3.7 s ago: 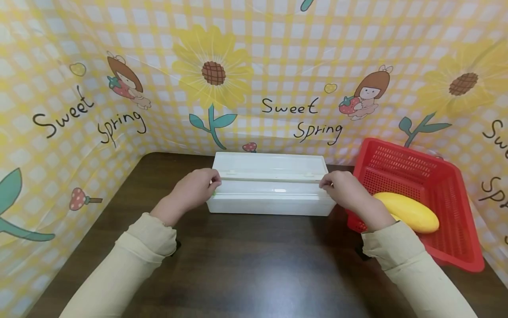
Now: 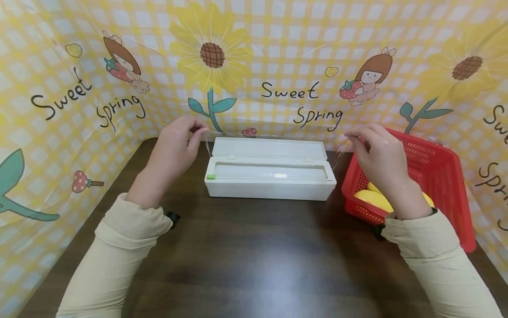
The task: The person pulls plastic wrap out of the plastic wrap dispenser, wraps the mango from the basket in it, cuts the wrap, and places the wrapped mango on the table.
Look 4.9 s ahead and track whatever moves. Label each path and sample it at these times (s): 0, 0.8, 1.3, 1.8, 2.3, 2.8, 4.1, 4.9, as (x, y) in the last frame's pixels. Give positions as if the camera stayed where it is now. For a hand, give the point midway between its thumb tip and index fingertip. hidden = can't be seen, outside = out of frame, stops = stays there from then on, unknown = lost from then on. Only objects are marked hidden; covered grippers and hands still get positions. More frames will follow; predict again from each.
clear plastic wrap sheet: (274, 155) (274, 155) (274, 170) (273, 199) (273, 222) stops
left hand: (199, 131) (195, 133) (191, 164) (197, 217) (207, 248) (209, 253) (213, 253) (211, 257)
right hand: (338, 138) (344, 137) (347, 167) (345, 224) (325, 252) (320, 254) (362, 206) (382, 184)

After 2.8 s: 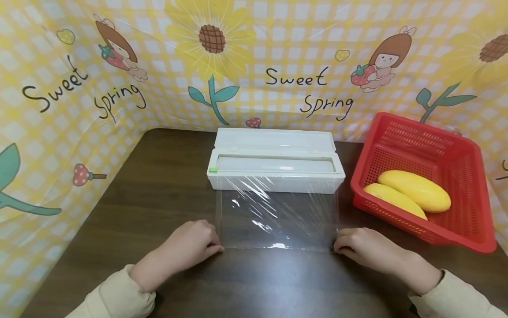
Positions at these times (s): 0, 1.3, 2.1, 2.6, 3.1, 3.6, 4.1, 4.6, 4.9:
yellow mango: (414, 190) (414, 190) (414, 190) (412, 173) (411, 168) (411, 158) hidden (334, 187) (299, 196)
right hand: (326, 251) (373, 204) (394, 179) (392, 186) unknown

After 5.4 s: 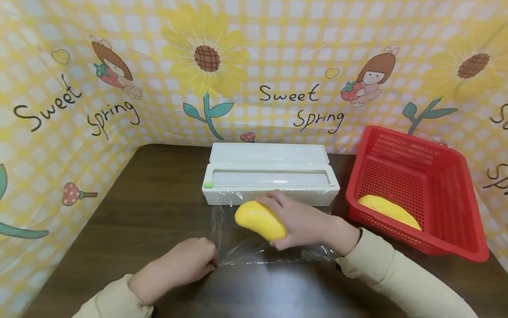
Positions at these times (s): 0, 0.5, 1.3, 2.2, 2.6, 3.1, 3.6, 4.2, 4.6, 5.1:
clear plastic wrap sheet: (268, 246) (262, 248) (265, 234) (269, 233) (270, 232) (276, 231) (276, 230) (274, 226) stops
left hand: (204, 266) (205, 267) (218, 232) (242, 213) (245, 213) (245, 213) (245, 212) (245, 213) (245, 213) (248, 217)
right hand: (256, 221) (254, 225) (254, 228) (254, 227) (258, 228) (306, 250) (318, 253) (310, 233) (287, 223) (281, 227)

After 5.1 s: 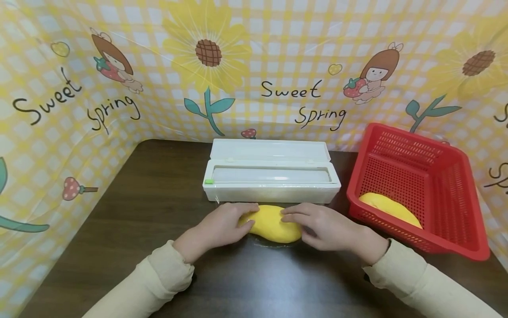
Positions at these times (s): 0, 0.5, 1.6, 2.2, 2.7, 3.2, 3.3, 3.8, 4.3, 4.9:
left hand: (248, 214) (248, 221) (238, 214) (243, 211) (243, 212) (241, 207) (240, 207) (241, 208) (244, 215) (249, 208)

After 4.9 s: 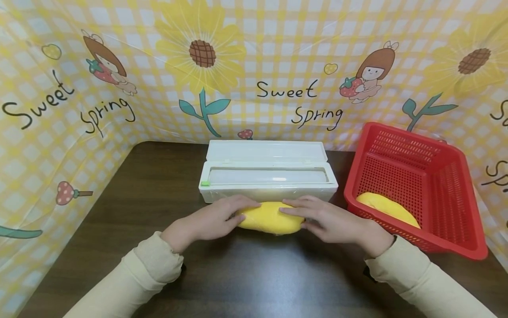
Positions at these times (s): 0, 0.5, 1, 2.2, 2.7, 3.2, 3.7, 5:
clear plastic wrap sheet: (270, 216) (271, 209) (271, 203) (271, 196) (271, 194) (270, 194) (271, 193) (269, 199)
yellow mango: (270, 217) (271, 211) (271, 204) (271, 197) (271, 195) (270, 195) (271, 194) (269, 200)
left hand: (245, 210) (247, 201) (245, 192) (247, 191) (246, 198) (243, 194) (241, 193) (242, 200)
right hand: (283, 218) (288, 214) (286, 209) (280, 199) (279, 200) (278, 195) (279, 194) (277, 200)

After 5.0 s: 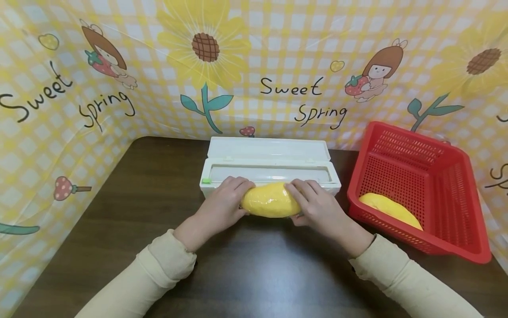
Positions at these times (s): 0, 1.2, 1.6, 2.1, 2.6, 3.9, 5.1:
clear plastic wrap sheet: (271, 199) (272, 204) stops
yellow mango: (271, 200) (272, 205) stops

